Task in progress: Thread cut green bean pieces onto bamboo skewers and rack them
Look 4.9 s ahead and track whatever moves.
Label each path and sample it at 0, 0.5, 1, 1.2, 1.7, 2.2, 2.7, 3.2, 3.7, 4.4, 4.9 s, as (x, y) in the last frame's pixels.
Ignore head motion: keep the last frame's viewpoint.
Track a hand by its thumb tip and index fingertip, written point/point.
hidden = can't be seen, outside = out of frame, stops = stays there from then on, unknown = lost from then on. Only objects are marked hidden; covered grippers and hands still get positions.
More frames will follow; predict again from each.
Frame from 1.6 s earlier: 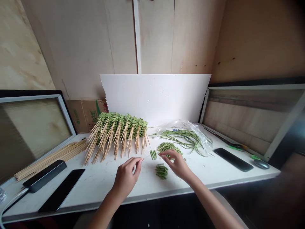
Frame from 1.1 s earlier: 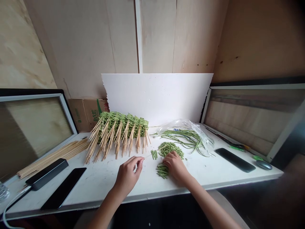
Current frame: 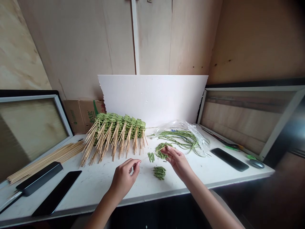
cut green bean piece: (166, 148) (166, 149) (166, 148) (166, 148) (167, 150) (157, 155) (153, 152) stops
cut green bean piece: hidden hidden hidden hidden hidden hidden (160, 167) (162, 158) (166, 147) stops
right hand: (168, 148)/(165, 148) (168, 148)/(164, 149) (168, 148)/(165, 147) (168, 147)/(166, 148) (167, 149)/(164, 150) (158, 156)/(157, 160) (159, 162)/(158, 163) (161, 156)/(160, 159) (169, 148)/(165, 149) stops

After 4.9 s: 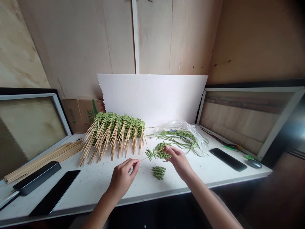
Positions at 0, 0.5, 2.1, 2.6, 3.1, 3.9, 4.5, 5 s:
bamboo skewer with green beans: (146, 158) (146, 158) (150, 160) (148, 171) (152, 163) (145, 157) stops
cut green bean piece: (165, 148) (165, 148) (159, 153) hidden hidden hidden hidden hidden
cut green bean piece: hidden hidden hidden hidden hidden (162, 168) (168, 149) (168, 146)
right hand: (167, 147)/(164, 149) (167, 148)/(163, 149) (162, 153)/(159, 155) (161, 154)/(160, 155) (162, 152)/(161, 152) (163, 167)/(164, 168) (169, 148)/(166, 147) (169, 147)/(166, 146)

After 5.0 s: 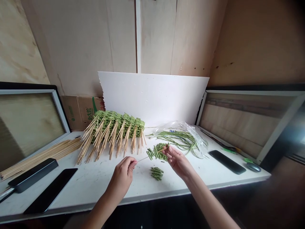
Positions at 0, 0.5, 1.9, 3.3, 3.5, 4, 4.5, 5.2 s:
bamboo skewer with green beans: (146, 157) (146, 158) (146, 158) (152, 161) (153, 162) (153, 161) (150, 158) (147, 154)
cut green bean piece: (168, 147) (167, 148) (167, 148) (170, 148) (171, 149) (164, 153) (161, 151) hidden
left hand: (135, 161)/(136, 166) (134, 161)/(135, 166) (133, 164)/(136, 167) (145, 171)/(147, 170) (143, 171)/(148, 170) (143, 171)/(148, 169) (141, 167)/(144, 165) (139, 164)/(141, 163)
right hand: (169, 148)/(166, 147) (168, 148)/(165, 148) (167, 149)/(165, 150) (172, 147)/(169, 147) (173, 147)/(170, 148) (164, 153)/(162, 153) (163, 152)/(161, 148) (158, 169)/(159, 170)

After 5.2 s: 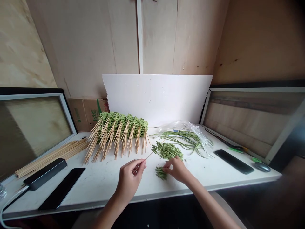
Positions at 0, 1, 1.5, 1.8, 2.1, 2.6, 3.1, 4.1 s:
cut green bean piece: (163, 168) (163, 166) (168, 148) (173, 144) stops
right hand: (163, 169)/(164, 170) (164, 165)/(162, 164) (169, 149)/(167, 146) (175, 146)/(173, 142) (175, 146)/(172, 144) (174, 147)/(173, 144) (174, 147)/(173, 144) (176, 146)/(174, 146)

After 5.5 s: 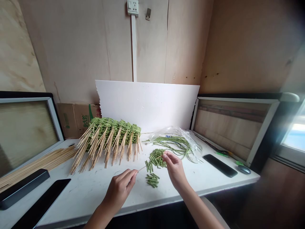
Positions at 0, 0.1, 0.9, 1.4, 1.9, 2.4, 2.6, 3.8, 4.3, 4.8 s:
bamboo skewer with green beans: (146, 167) (145, 167) (142, 160) (142, 161) (142, 162) (144, 163) stops
cut green bean piece: hidden hidden hidden (156, 175) (159, 166) (164, 150) (162, 150) (162, 152) (163, 155) (161, 155)
right hand: (163, 155)/(162, 156) (162, 156)/(160, 157) (156, 164)/(154, 168) (159, 176)/(157, 176) (159, 166)/(157, 166) (166, 152)/(162, 153) (165, 153)/(162, 151) (165, 154)/(162, 153) (163, 154)/(162, 156) (162, 155)/(160, 154)

